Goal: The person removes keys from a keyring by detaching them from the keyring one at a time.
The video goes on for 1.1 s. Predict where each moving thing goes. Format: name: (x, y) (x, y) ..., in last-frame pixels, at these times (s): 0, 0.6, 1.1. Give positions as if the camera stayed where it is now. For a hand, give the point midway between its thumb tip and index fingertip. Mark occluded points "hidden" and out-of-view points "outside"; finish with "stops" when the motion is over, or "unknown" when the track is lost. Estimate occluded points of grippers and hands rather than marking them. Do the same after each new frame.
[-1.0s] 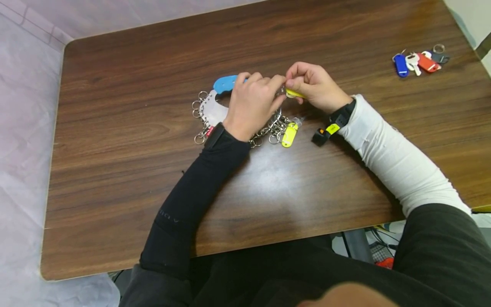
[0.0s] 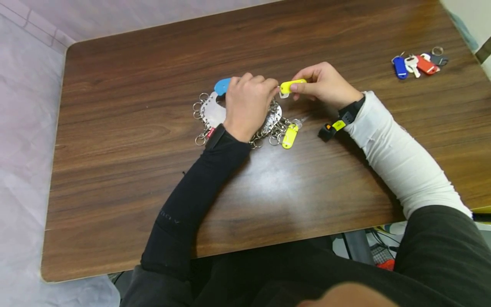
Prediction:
key with yellow tag: (291, 87) (307, 64) hidden
right hand: (287, 89) (307, 67) unknown

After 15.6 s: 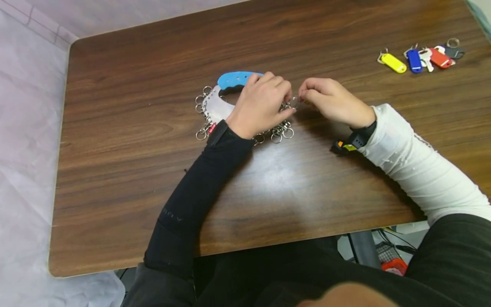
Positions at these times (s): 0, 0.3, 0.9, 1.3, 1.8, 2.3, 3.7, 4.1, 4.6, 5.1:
key with yellow tag: (305, 101) (311, 116) (308, 110) (314, 114) (311, 112) (313, 109) (307, 99) (312, 104) (305, 95) (305, 95)
left hand: (288, 106) (286, 109) (284, 103) (284, 100) (285, 99) (283, 101) (290, 100) (290, 103) (294, 94) (294, 102)
right hand: (298, 97) (291, 106) (294, 97) (294, 103) (294, 104) (294, 103) (294, 104) (297, 102) stops

